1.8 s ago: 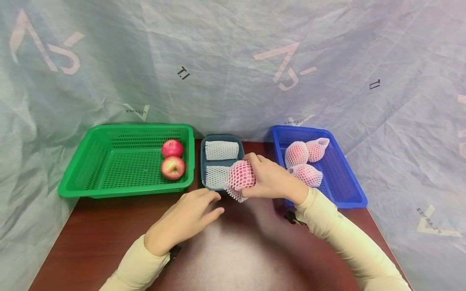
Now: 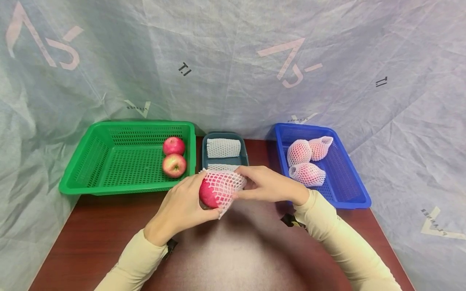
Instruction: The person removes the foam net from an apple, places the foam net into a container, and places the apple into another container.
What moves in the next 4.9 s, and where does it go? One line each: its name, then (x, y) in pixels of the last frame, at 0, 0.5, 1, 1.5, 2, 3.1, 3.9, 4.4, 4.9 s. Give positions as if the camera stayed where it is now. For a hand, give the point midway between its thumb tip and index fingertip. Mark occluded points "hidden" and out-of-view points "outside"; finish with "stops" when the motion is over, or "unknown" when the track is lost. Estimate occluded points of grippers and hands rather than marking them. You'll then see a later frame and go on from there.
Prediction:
red apple: (216, 190) (208, 191) (201, 189) (193, 191) (181, 190) (167, 178) (150, 167) stops
white foam net: (224, 188) (227, 187) (236, 172) (225, 151) stops
left hand: (215, 192) (210, 193) (202, 193) (194, 193) (182, 191) (168, 180) (145, 175) (148, 174) (159, 182)
right hand: (234, 190) (246, 182) (258, 168) (242, 148) (238, 152) (251, 181) (257, 198) (257, 204) (264, 203)

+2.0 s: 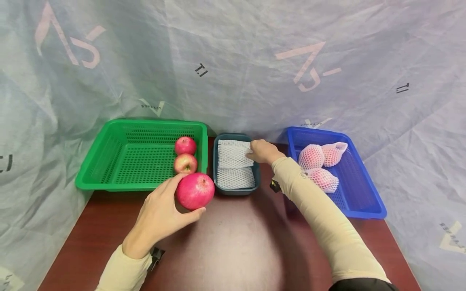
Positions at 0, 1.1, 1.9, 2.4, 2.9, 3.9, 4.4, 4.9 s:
red apple: (195, 191) (181, 179) (162, 167) stops
left hand: (196, 192) (182, 180) (157, 173) (160, 173) (172, 182) (188, 208) (189, 211) (189, 214)
right hand: (250, 155) (264, 185) (270, 203) (269, 209) (277, 208) (321, 177) (321, 176) (319, 179)

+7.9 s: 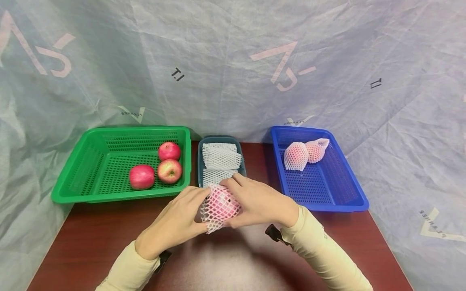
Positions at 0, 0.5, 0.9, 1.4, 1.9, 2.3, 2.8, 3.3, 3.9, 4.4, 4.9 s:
streaked red apple: (224, 204) (217, 206) (209, 205) (198, 203) (175, 206) (167, 208) (163, 209) (163, 209) (159, 202) (144, 162) (143, 147)
white foam net: (221, 207) (215, 209) (209, 208) (204, 204) (216, 184) (221, 166) (222, 171) (224, 172) (224, 180) stops
left hand: (211, 208) (213, 210) (204, 210) (194, 207) (175, 210) (167, 212) (163, 213) (162, 213) (158, 206) (144, 165) (141, 152)
right hand: (224, 206) (217, 208) (214, 205) (226, 197) (241, 181) (244, 165) (243, 168) (244, 162) (247, 184) (254, 200) (259, 211)

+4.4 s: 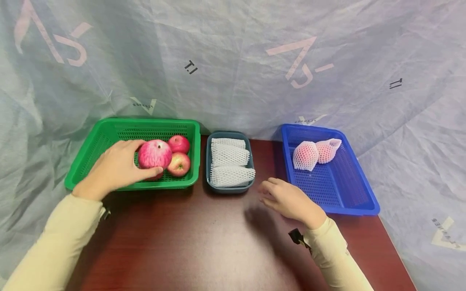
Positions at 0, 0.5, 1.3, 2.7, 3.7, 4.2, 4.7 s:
streaked red apple: (155, 155) (154, 140) (157, 149) stops
left hand: (155, 158) (151, 145) (155, 145) (166, 194) (162, 200) (163, 201) (165, 201)
right hand: (262, 198) (266, 209) (272, 215) (294, 185) (308, 158) stops

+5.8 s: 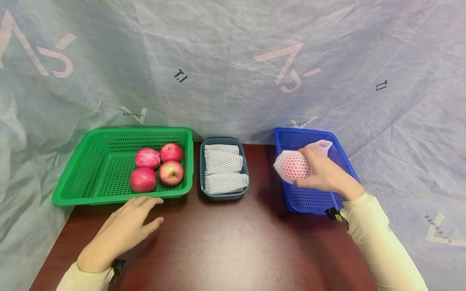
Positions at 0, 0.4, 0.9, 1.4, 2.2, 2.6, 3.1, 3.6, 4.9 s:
red apple with stem: (295, 167) (271, 191) (257, 208) (245, 210) (229, 212) (223, 212) (217, 210) (207, 209) (176, 210)
white foam net: (292, 167) (269, 191) (255, 208) (243, 210) (227, 214) (224, 214) (220, 212) (218, 209) (224, 137)
left hand: (161, 211) (164, 212) (174, 213) (203, 212) (216, 215) (215, 220) (211, 217) (202, 212) (175, 213)
right hand: (297, 168) (275, 192) (259, 208) (246, 209) (230, 210) (225, 211) (229, 208) (242, 202) (240, 136)

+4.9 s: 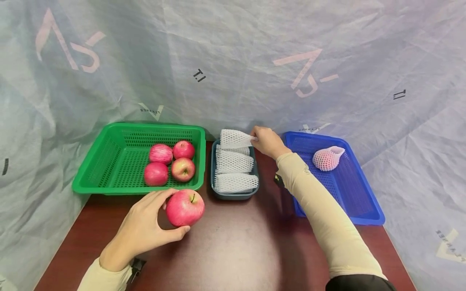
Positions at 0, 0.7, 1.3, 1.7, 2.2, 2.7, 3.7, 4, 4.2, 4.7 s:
red apple with stem: (185, 208) (183, 207) (189, 206) (187, 201) (146, 157) (139, 149) (140, 155) stops
left hand: (184, 211) (181, 210) (185, 207) (181, 202) (144, 155) (135, 153) (145, 162) (165, 197) (171, 207) (173, 210)
right hand: (253, 139) (258, 152) (266, 194) (266, 198) (267, 204) (270, 211) (272, 215) (269, 217) (268, 218) (271, 216)

